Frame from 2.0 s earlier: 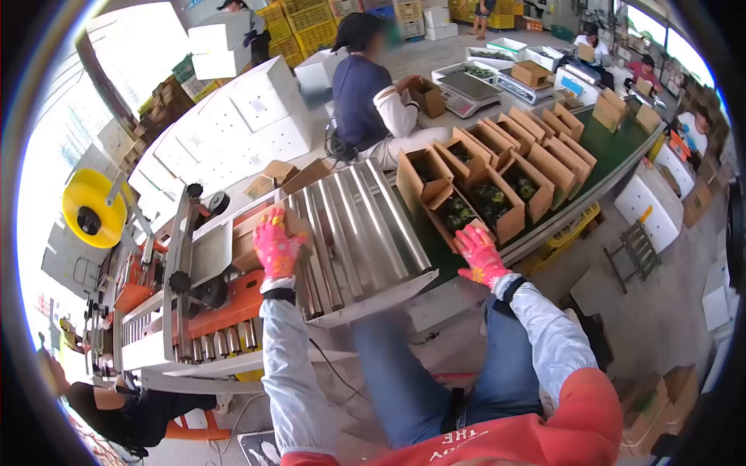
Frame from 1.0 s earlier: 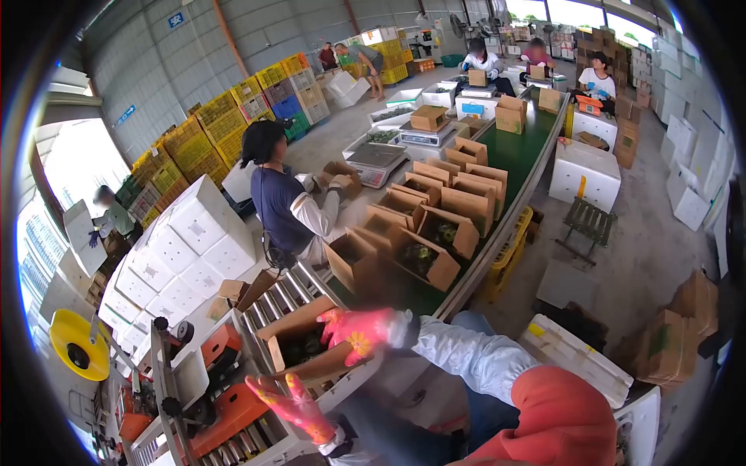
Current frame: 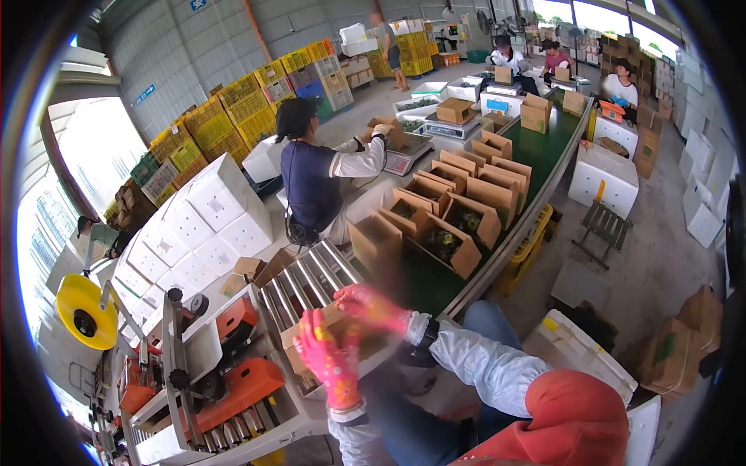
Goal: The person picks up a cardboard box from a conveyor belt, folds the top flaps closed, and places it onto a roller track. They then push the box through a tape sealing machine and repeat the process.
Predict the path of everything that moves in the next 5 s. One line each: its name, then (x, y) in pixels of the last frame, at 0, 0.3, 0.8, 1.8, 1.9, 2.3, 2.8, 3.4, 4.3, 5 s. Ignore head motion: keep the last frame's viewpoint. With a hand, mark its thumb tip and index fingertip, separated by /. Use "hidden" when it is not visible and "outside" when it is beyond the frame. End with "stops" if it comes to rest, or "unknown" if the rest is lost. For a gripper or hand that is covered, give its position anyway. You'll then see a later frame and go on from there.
brown cardboard box: (326, 339) (282, 327) (265, 324) hidden hidden hidden hidden hidden hidden hidden
brown cardboard box: (446, 247) (446, 247) (446, 247) (440, 279) (401, 274) (351, 317) (356, 320) (303, 311) hidden hidden
brown cardboard box: (375, 242) (375, 242) (375, 242) (375, 242) (375, 242) (375, 242) (375, 242) (375, 242) (364, 245) (423, 288)
left hand: (348, 334)/(324, 314) (333, 319)/(302, 290) (307, 297)/(273, 285) (426, 339)/(438, 323) (403, 338)/(409, 321) (314, 320)/(297, 309) (311, 317)/(309, 313) (344, 297)/(318, 272) (376, 323)/(357, 316) (432, 335)/(449, 325)
right hand: (341, 305)/(336, 298) (407, 277)/(404, 263) (450, 275)/(446, 252) (429, 321)/(434, 306) (413, 321)/(414, 303) (360, 305)/(350, 296) (367, 282)/(362, 277) (373, 304)/(364, 292) (366, 274)/(365, 258) (433, 316)/(446, 301)

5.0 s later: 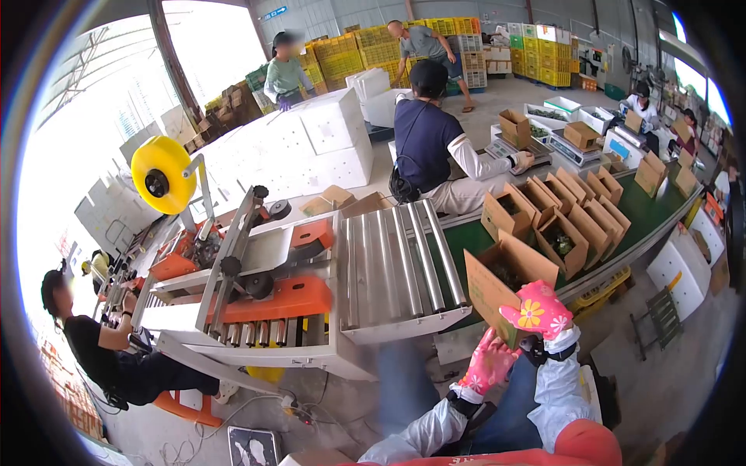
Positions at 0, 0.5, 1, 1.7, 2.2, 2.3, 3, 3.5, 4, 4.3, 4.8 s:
brown cardboard box: (509, 280) (420, 283) (405, 289) (327, 246) (306, 260) (306, 260) hidden hidden hidden hidden hidden
brown cardboard box: (561, 245) (561, 245) (561, 245) (561, 245) (561, 245) (561, 245) (537, 252) (491, 247) (425, 274) (407, 280) (404, 281)
left hand: (487, 329)/(505, 328) (371, 271)/(361, 260) (361, 261)/(357, 268) (371, 251)/(353, 224) (438, 304)/(431, 291) (439, 307)/(432, 292) (509, 316)/(510, 307) (458, 296)/(464, 282) (381, 274)/(378, 272) (365, 295)/(368, 289) (376, 266)/(356, 249)
right hand: (501, 312)/(517, 304) (425, 287)/(416, 272) (425, 262)/(425, 246) (428, 303)/(426, 289) (496, 297)/(497, 275) (538, 289)/(549, 263) (528, 281)/(534, 276) (503, 287)/(502, 274) (447, 318)/(438, 291) (434, 303)/(423, 281) (423, 257)/(428, 219)

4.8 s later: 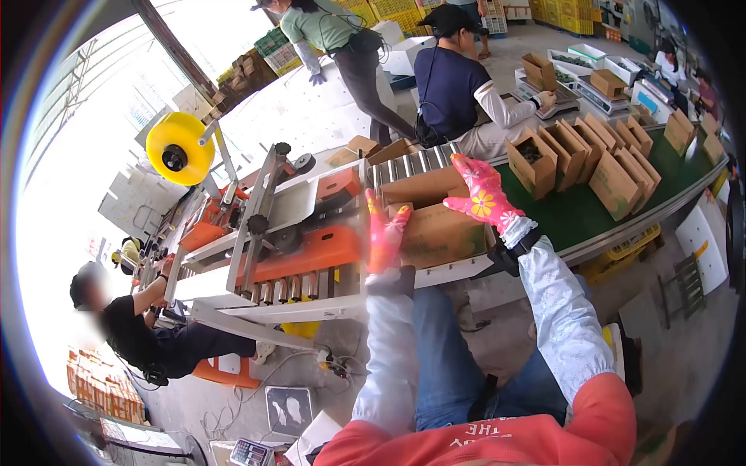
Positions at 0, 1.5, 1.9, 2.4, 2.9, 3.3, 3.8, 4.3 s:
brown cardboard box: (432, 224) (360, 197) (339, 202) hidden hidden hidden hidden hidden
brown cardboard box: (532, 163) (532, 163) (532, 163) (532, 159) (538, 241) (493, 185) (429, 216) (443, 226)
left hand: (404, 210)/(382, 194) (408, 205)/(390, 174) (443, 223)/(428, 199) (475, 232)/(468, 219) (502, 284)/(517, 283) (460, 253)/(478, 239) (397, 194)/(382, 197) (400, 207)/(402, 202)
right hand: (451, 199)/(454, 159) (464, 241)/(461, 222) (475, 232)/(474, 209) (525, 179)/(535, 172) (520, 256)/(525, 251) (495, 230)/(511, 225) (449, 206)/(446, 185) (471, 199)/(468, 191)

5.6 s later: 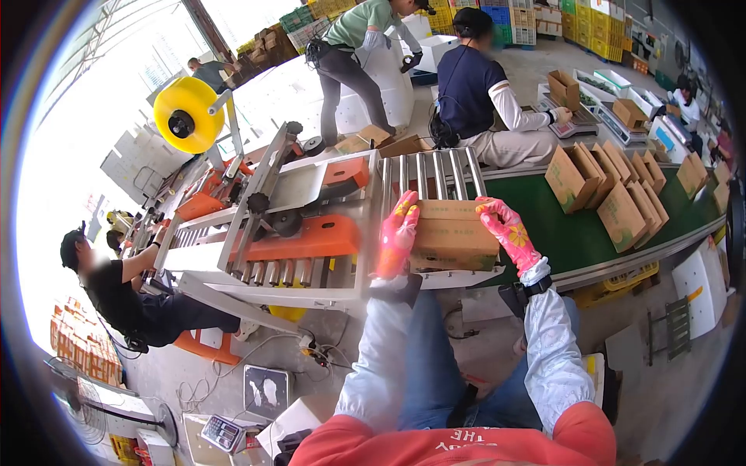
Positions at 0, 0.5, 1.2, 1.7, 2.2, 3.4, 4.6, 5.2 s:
brown cardboard box: (451, 234) (438, 224) (344, 192) hidden hidden hidden hidden hidden
brown cardboard box: (571, 178) (571, 178) (571, 178) (568, 179) (555, 219) (434, 219) (434, 214) (378, 193)
left hand: (415, 210)/(413, 195) (497, 245)/(488, 196) (420, 215)/(409, 188) (490, 245)/(484, 232) (522, 277)/(523, 265) (408, 194)/(398, 180) (486, 229)/(471, 187) (428, 188)/(403, 165)
right hand: (484, 217)/(479, 213) (489, 204)/(482, 195) (468, 251)/(468, 228) (567, 200)/(578, 181) (541, 228)/(554, 230) (461, 205)/(468, 170) (492, 208)/(489, 193) (467, 248)/(464, 231)

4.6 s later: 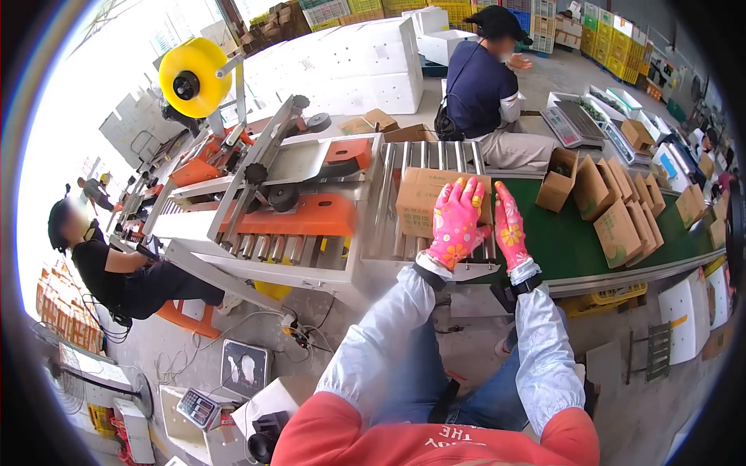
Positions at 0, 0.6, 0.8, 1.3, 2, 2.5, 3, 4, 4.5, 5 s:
brown cardboard box: (438, 204) (381, 175) (375, 171) (335, 171) hidden hidden hidden hidden hidden hidden
brown cardboard box: (557, 181) (557, 181) (557, 181) (557, 181) (554, 192) (542, 257) (453, 220) (458, 199) (455, 214) (451, 211)
left hand: (487, 226)/(477, 182) (432, 178)/(409, 151) (424, 171)/(402, 148) (452, 221)/(446, 195) (484, 252)/(482, 235) (514, 290)/(534, 287) (407, 206)/(397, 185) (420, 165)/(400, 147) (428, 181)/(415, 164) (409, 185)/(412, 177)
right hand: (495, 205)/(493, 190) (464, 242)/(463, 225) (466, 241)/(465, 224) (482, 235)/(483, 212) (541, 196)/(552, 196) (538, 269)/(542, 265) (461, 244)/(452, 225) (465, 180)/(487, 142) (474, 188)/(479, 177) (475, 190)/(474, 186)

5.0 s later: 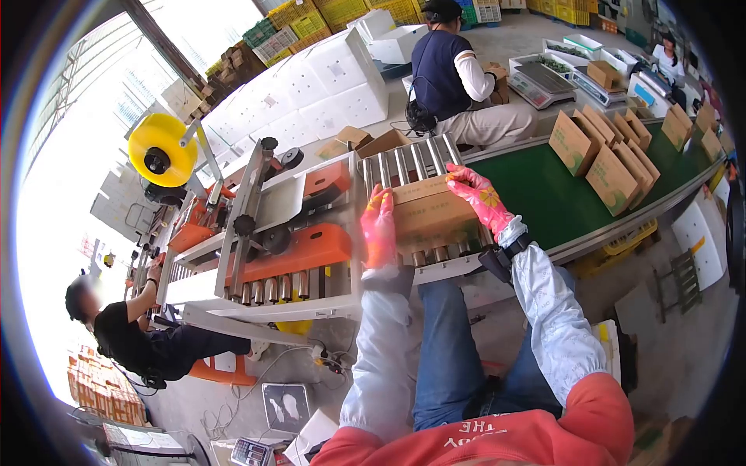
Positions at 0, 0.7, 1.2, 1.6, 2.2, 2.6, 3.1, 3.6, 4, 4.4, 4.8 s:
brown cardboard box: (429, 213) (369, 196) (328, 201) hidden hidden hidden hidden hidden hidden hidden hidden
brown cardboard box: (613, 181) (613, 181) (613, 181) (614, 179) (590, 206) (528, 201) (429, 213) (436, 217) (433, 216) (407, 201) (326, 198)
left hand: (386, 198)/(387, 189) (427, 192)/(403, 163) (451, 222)/(436, 199) (475, 236)/(469, 225) (525, 262)/(525, 251) (509, 264)/(527, 253) (377, 211)/(368, 197) (391, 195)/(393, 186) (398, 198)/(395, 187) (463, 212)/(442, 171) (375, 200)/(363, 178)
right hand: (451, 184)/(449, 180) (454, 209)/(451, 190) (477, 222)/(471, 203) (619, 189)/(635, 183) (571, 207)/(581, 209) (533, 228)/(544, 223) (443, 218)/(436, 208) (460, 193)/(463, 178) (466, 190)/(462, 190) (466, 195)/(462, 179) (453, 239)/(450, 220)

